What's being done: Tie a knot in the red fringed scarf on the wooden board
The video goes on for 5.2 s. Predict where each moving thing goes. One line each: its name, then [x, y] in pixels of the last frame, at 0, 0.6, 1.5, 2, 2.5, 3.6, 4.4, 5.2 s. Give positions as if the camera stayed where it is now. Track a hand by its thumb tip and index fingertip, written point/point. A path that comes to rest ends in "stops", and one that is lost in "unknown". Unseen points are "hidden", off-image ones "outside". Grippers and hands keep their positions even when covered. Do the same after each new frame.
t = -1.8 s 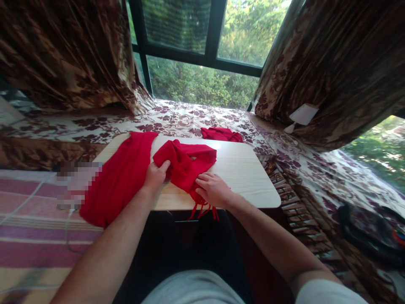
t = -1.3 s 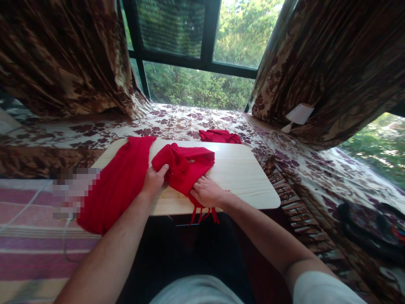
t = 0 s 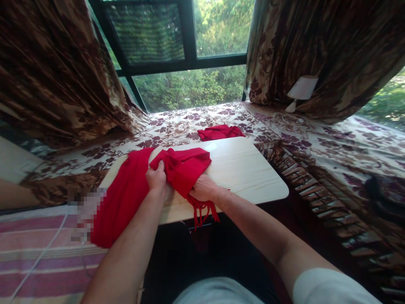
red fringed scarf: [184, 174] [188, 174] [188, 175] [189, 175] [187, 173] [191, 180] stops
left hand: [162, 160]/[161, 160] [183, 164]/[183, 163] [179, 163]/[180, 163] [186, 167]/[180, 176] [160, 152]/[167, 157] [177, 167]/[176, 166] stops
right hand: [187, 189]/[182, 181] [187, 186]/[180, 183] [188, 188]/[183, 178] [187, 189]/[179, 177] [190, 185]/[183, 175] [247, 224]/[250, 222] [214, 209]/[213, 209] [196, 180]/[188, 177]

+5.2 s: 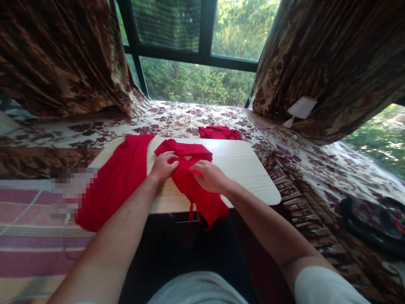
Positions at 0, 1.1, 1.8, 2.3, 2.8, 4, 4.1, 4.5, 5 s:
red fringed scarf: [189, 176] [192, 174] [193, 172] [193, 172] [192, 172] [204, 167] stops
left hand: [177, 161]/[178, 159] [181, 164]/[184, 166] [185, 169]/[179, 173] [185, 172]/[180, 175] [178, 168]/[176, 169] [202, 163]/[196, 160] [202, 164]/[195, 160] [200, 160]/[198, 157] [196, 167]/[197, 158]
right hand: [197, 174]/[189, 170] [208, 144]/[209, 147] [208, 145]/[209, 139] [208, 152]/[203, 143] [204, 149]/[204, 147] [210, 146]/[210, 144] stops

